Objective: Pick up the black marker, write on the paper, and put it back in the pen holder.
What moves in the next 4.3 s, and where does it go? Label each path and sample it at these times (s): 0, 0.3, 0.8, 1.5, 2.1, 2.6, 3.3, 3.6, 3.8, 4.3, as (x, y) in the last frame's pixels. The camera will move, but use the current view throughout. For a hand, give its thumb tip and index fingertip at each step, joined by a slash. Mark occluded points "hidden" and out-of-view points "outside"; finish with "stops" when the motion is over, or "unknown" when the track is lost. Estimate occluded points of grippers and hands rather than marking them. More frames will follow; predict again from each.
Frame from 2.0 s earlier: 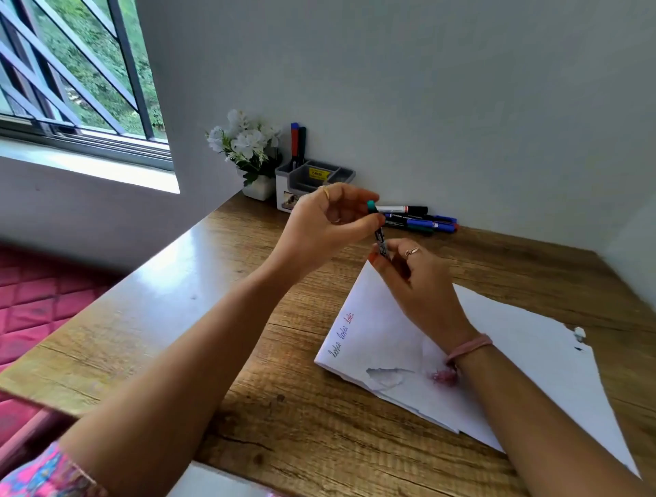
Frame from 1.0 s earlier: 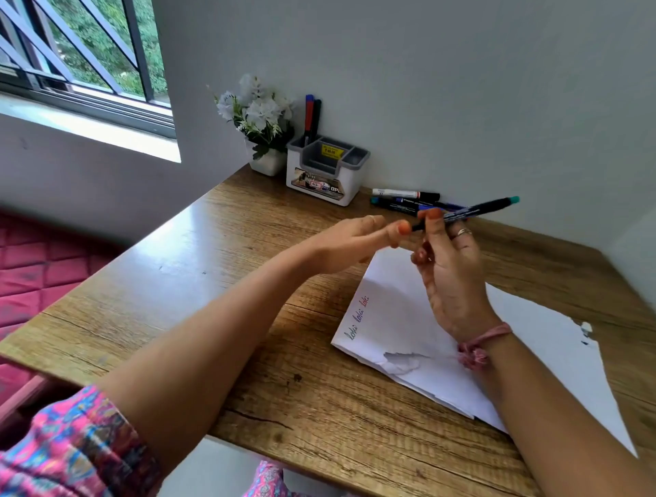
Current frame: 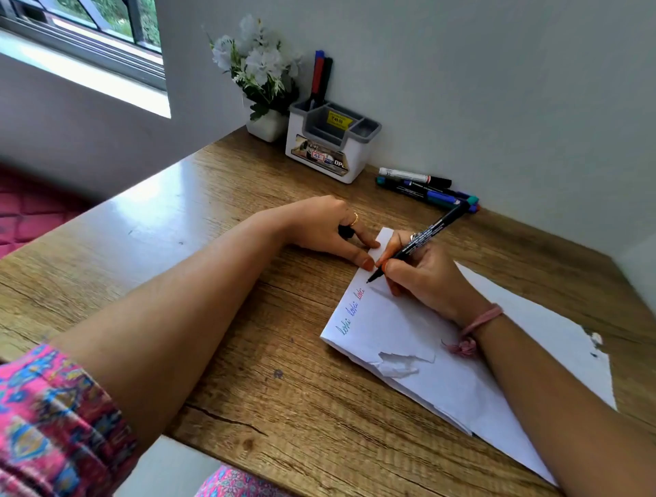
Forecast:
black marker with teal end: (420, 240) (419, 241) (419, 241) (422, 239) (424, 234) (430, 232) (429, 238) (413, 238) (407, 235) (414, 227)
left hand: (373, 257)/(382, 240) (371, 255)/(380, 240) (371, 254)/(379, 242) (372, 254)/(379, 241) (374, 256)/(381, 243) (374, 259)/(380, 238) (356, 230)/(366, 218) (360, 235)/(375, 230) (363, 228)/(373, 232) (371, 217)/(383, 218)
right hand: (383, 265)/(380, 266) (380, 268)/(376, 270) (379, 267)/(375, 270) (379, 263)/(379, 266) (380, 259)/(381, 261) (384, 250)/(387, 253) (402, 229)/(407, 228) (383, 235)/(383, 230) (380, 240)/(382, 222) (386, 231)/(386, 206)

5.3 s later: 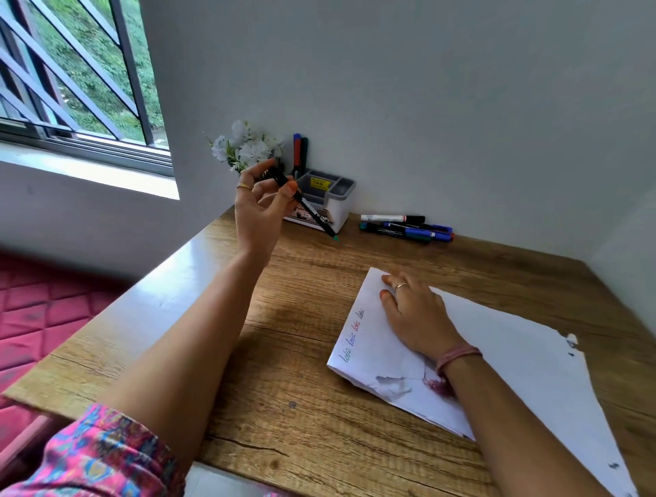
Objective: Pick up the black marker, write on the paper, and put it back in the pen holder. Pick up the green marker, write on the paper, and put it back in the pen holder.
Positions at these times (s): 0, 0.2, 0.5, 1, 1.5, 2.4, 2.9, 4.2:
black marker with teal end: (305, 205) (275, 175) (270, 126) (292, 150) (301, 159) stops
green marker: (395, 233) (395, 233) (395, 233) (395, 233) (395, 233) (395, 241) (377, 244) (433, 243)
left hand: (292, 187)/(276, 167) (262, 161)/(241, 142) (266, 112)/(249, 92) (290, 139)/(290, 120) (301, 128)/(293, 110) (376, 239)/(375, 230) (375, 223)/(370, 214) (368, 283)/(368, 270)
right hand: (383, 288)/(385, 271) (383, 288)/(383, 269) (380, 285)/(381, 266) (381, 283)/(380, 261) (381, 283)/(380, 260) (382, 286)/(381, 266) (381, 270)/(395, 245) (397, 244)/(397, 246)

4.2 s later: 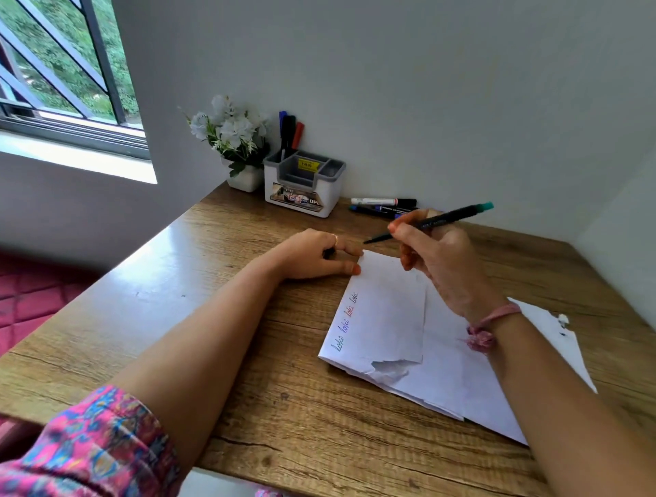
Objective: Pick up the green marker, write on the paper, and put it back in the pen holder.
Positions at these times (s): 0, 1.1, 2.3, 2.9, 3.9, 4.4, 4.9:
green marker: (430, 222) (394, 247) (396, 244) (398, 243) (400, 250) (388, 246) (393, 242)
left hand: (362, 266)/(361, 253) (357, 274)/(363, 259) (357, 269)/(363, 258) (358, 269)/(364, 258) (338, 257)/(350, 244) (340, 253)/(349, 243) (350, 245)/(358, 236)
right hand: (392, 224)/(393, 226) (368, 273)/(367, 273) (365, 265)/(369, 268) (364, 264)/(369, 268) (379, 245)/(378, 244) (365, 254)/(361, 239) (365, 250)/(361, 228)

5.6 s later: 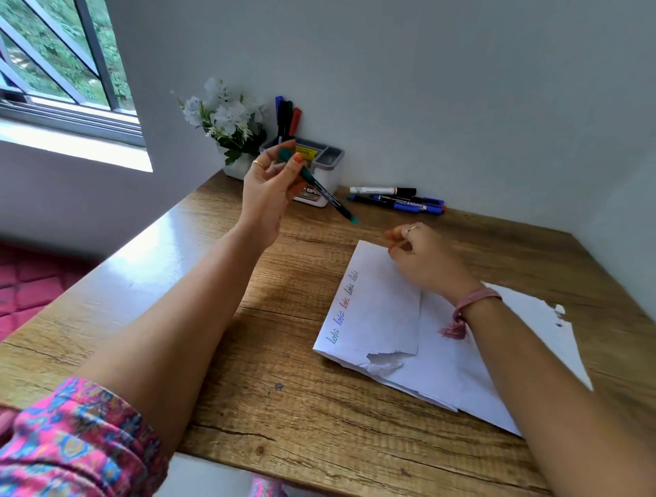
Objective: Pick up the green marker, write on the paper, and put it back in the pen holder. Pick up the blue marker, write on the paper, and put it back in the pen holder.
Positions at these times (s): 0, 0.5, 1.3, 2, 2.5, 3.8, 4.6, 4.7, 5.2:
green marker: (318, 187) (272, 156) (273, 113) (277, 121) (279, 126) stops
blue marker with teal end: (384, 202) (384, 202) (384, 202) (384, 202) (390, 203) (393, 203) (432, 210) (440, 207) (401, 216)
left hand: (298, 161)/(296, 149) (253, 130)/(237, 118) (279, 96)/(272, 81) (320, 87)/(316, 75) (375, 192)/(374, 188) (398, 224)/(391, 209) (376, 213)/(373, 232) (351, 206)/(347, 209) (357, 259)/(362, 250)
right hand: (391, 244)/(384, 231) (375, 264)/(376, 246) (373, 259)/(374, 237) (375, 259)/(374, 237) (373, 259)/(374, 239) (389, 223)/(389, 224) (409, 209)/(400, 214) (416, 204)/(410, 210) (371, 243)/(365, 242)

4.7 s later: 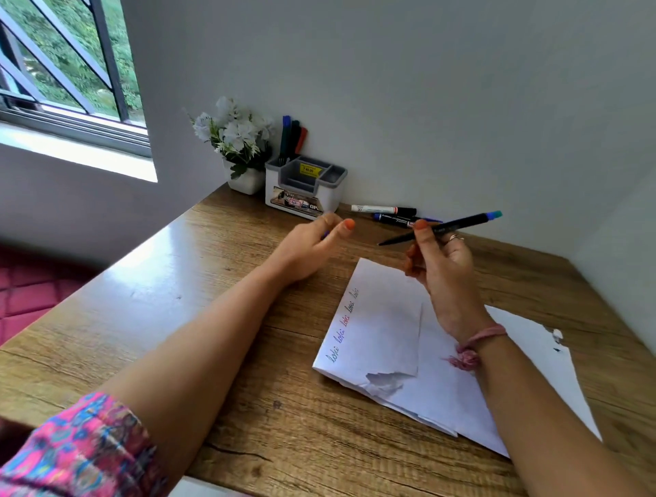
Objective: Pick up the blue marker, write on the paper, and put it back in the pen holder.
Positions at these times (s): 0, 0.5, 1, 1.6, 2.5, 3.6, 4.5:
blue marker with teal end: (441, 229) (401, 236) (395, 247) (396, 247) (398, 245) (417, 239) (388, 249)
left hand: (354, 225)/(349, 227) (358, 276)/(363, 267) (358, 271)/(363, 262) (355, 267)/(360, 263) (355, 268)/(358, 265) (343, 251)/(343, 240) (351, 259)/(360, 247)
right hand: (418, 225)/(412, 230) (372, 261)/(367, 260) (369, 271)/(368, 271) (365, 269)/(369, 271) (367, 266)/(371, 268) (383, 249)/(379, 247) (369, 253)/(368, 245)

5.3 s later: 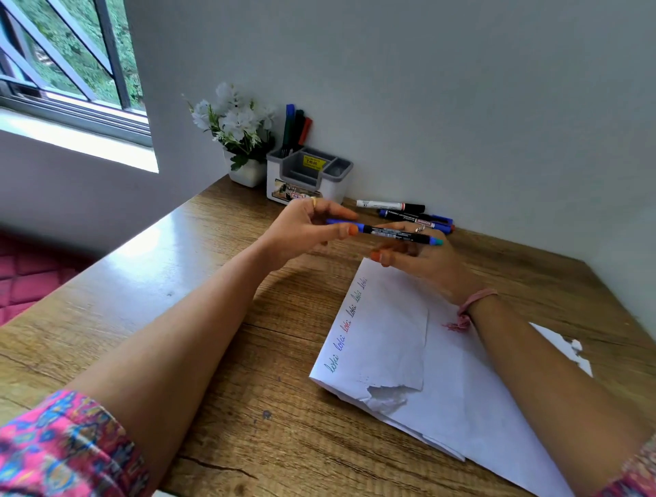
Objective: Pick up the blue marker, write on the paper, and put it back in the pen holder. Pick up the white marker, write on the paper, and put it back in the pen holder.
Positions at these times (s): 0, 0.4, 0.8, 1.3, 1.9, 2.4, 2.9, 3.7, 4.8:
blue marker with teal end: (387, 233) (326, 203) (298, 175) (267, 99) (287, 126) (299, 139) stops
white marker with black cap: (391, 205) (391, 205) (391, 205) (391, 205) (391, 205) (391, 205) (397, 205) (378, 222) (423, 239)
left hand: (352, 234)/(356, 219) (315, 179)/(308, 164) (284, 152)/(270, 132) (261, 72)/(248, 54) (284, 113)/(282, 103) (370, 138)/(375, 109) (370, 207)/(375, 200) (387, 204)/(381, 185) (405, 251)/(411, 257)
right hand: (377, 254)/(375, 232) (406, 261)/(398, 252) (394, 278)/(389, 264) (392, 277)/(386, 262) (390, 276)/(385, 258) (392, 275)/(386, 258) (391, 275)/(387, 258) (382, 255)/(392, 238) (402, 246)/(383, 237)

